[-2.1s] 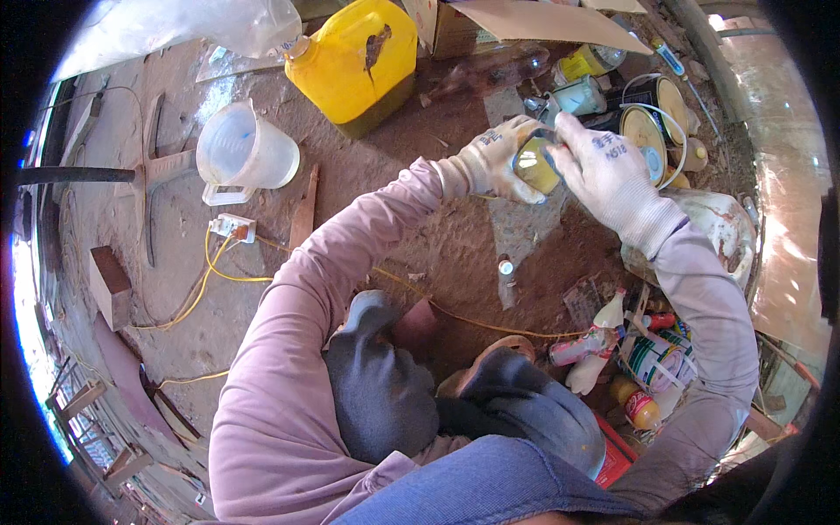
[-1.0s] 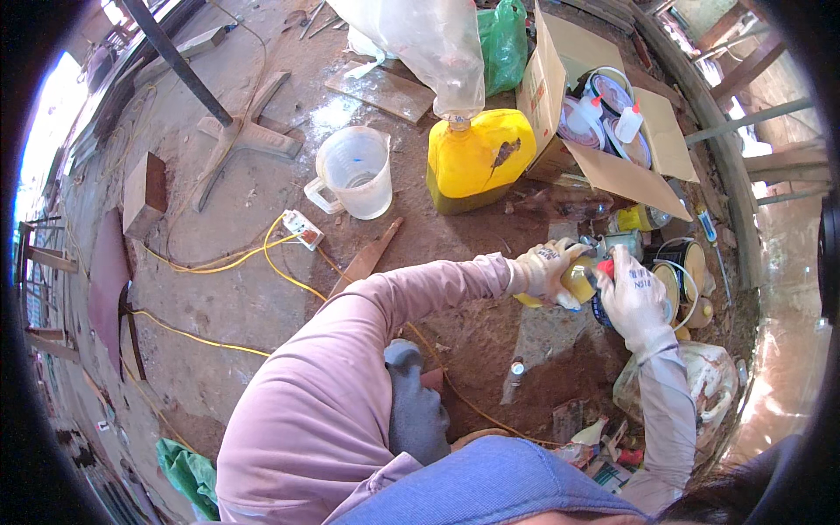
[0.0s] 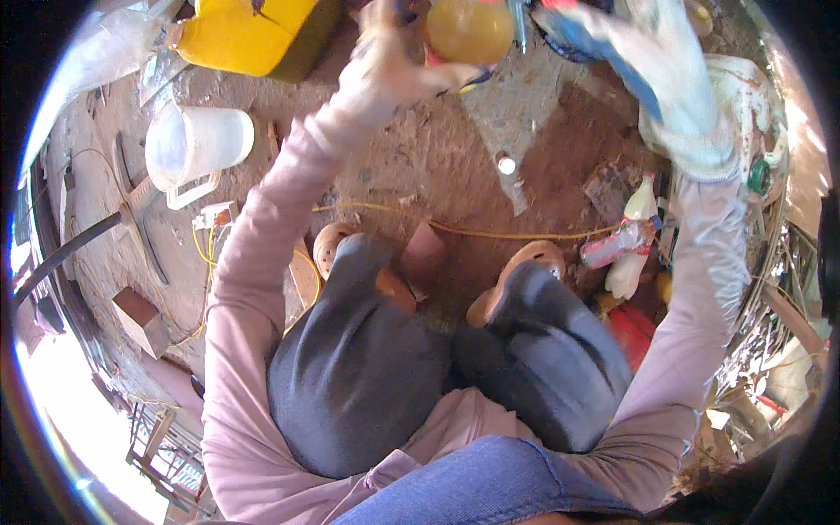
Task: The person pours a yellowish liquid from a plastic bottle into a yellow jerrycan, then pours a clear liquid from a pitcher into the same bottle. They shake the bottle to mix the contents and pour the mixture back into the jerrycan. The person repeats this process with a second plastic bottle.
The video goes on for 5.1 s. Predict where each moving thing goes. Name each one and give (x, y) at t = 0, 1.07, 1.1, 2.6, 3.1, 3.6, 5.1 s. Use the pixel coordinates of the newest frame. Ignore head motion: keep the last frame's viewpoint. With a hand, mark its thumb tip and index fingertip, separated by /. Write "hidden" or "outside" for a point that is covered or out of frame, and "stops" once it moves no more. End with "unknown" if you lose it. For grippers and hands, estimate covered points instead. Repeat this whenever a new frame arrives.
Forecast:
red bottle cap: hidden (536, 169) (534, 166) (275, 22) (360, 55) hidden hidden
empty clear plastic bottle: (105, 55) (105, 55) (105, 55) (188, 80) (172, 93) (222, 80) hidden
right hand: (568, 11)/outside (528, 175)/(526, 164) (527, 175)/(525, 163) (328, 51)/outside (380, 25)/(363, 31) (422, 85)/(425, 14) unknown

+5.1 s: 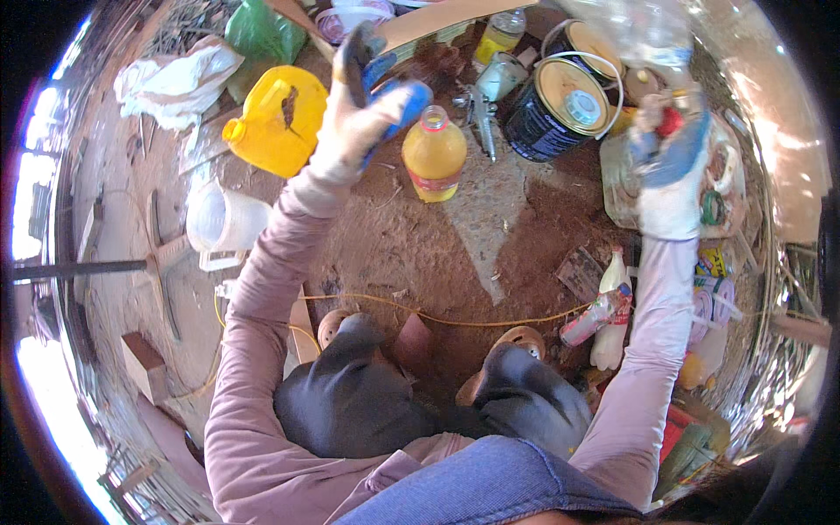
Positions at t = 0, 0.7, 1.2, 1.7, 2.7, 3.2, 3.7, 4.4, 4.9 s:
red-labelled plastic bottle of yellow liquid: (434, 155) (428, 147) (334, 150) (310, 63) (113, 149) (109, 136) (164, 70) (151, 91) (149, 106)
red bottle cap: (668, 122) (460, 259) (413, 286) stops
empty clear plastic bottle: (643, 33) (649, 53) stops
left hand: (405, 101)/(363, 35) (456, 172)/(418, 119) (353, 128)/(331, 117) (261, 81)/(291, 50) (174, 145)/(190, 133) (176, 65)/(135, 42) (212, 79)/(184, 38) (208, 79)/(171, 53) (199, 84)/(167, 58)
right hand: (679, 83)/(662, 96) (462, 260)/(464, 239) (482, 178)/(445, 179) outside (101, 69)/(104, 48) (120, 76)/(128, 13) (172, 90)/(207, 5) (163, 94)/(181, 22) (157, 94)/(173, 33)

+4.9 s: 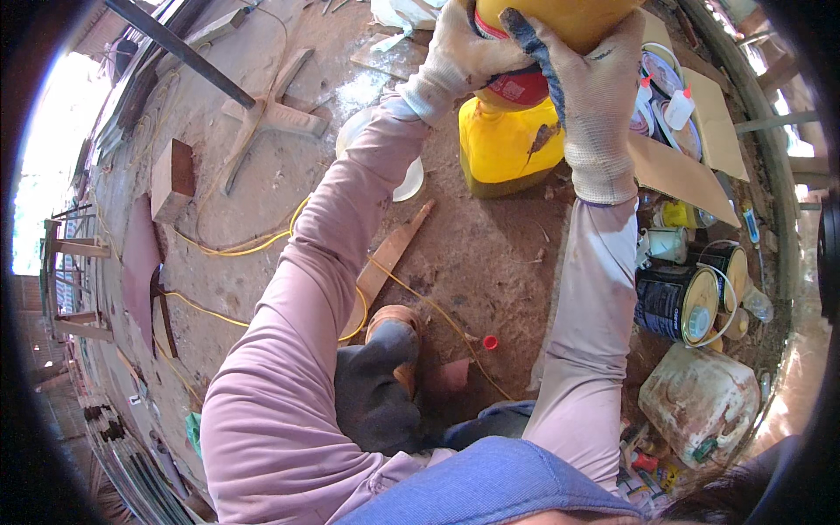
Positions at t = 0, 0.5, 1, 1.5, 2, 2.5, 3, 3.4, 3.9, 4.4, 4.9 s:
red-labelled plastic bottle of yellow liquid: (538, 37) (531, 51) (528, 54) (510, 31) (492, 20) (481, 22) (509, 13) (484, 9) (476, 23) (491, 28) (488, 31)
left hand: (538, 51)/outside (540, 41)/outside (540, 42)/outside (541, 81)/outside (525, 36)/outside (497, 19)/outside (558, 45)/outside (532, 11)/outside outside stops
right hand: (515, 16)/outside (512, 11)/outside (510, 13)/outside (483, 26)/outside (491, 142)/(520, 84) (492, 155)/(520, 102) (482, 149)/(519, 99) (483, 151)/(524, 99) (495, 149)/(523, 90) stops

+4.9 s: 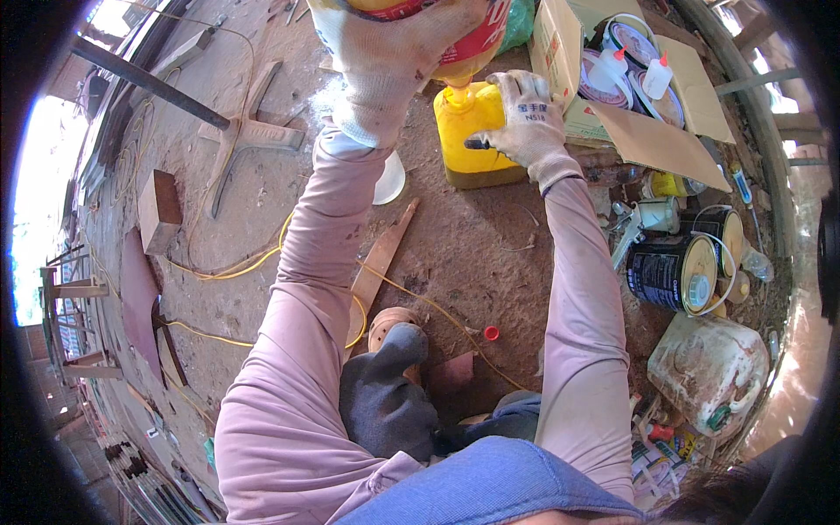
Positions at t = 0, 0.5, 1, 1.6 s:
red-labelled plastic bottle of yellow liquid: (446, 26) (454, 32) (457, 33) (463, 46)

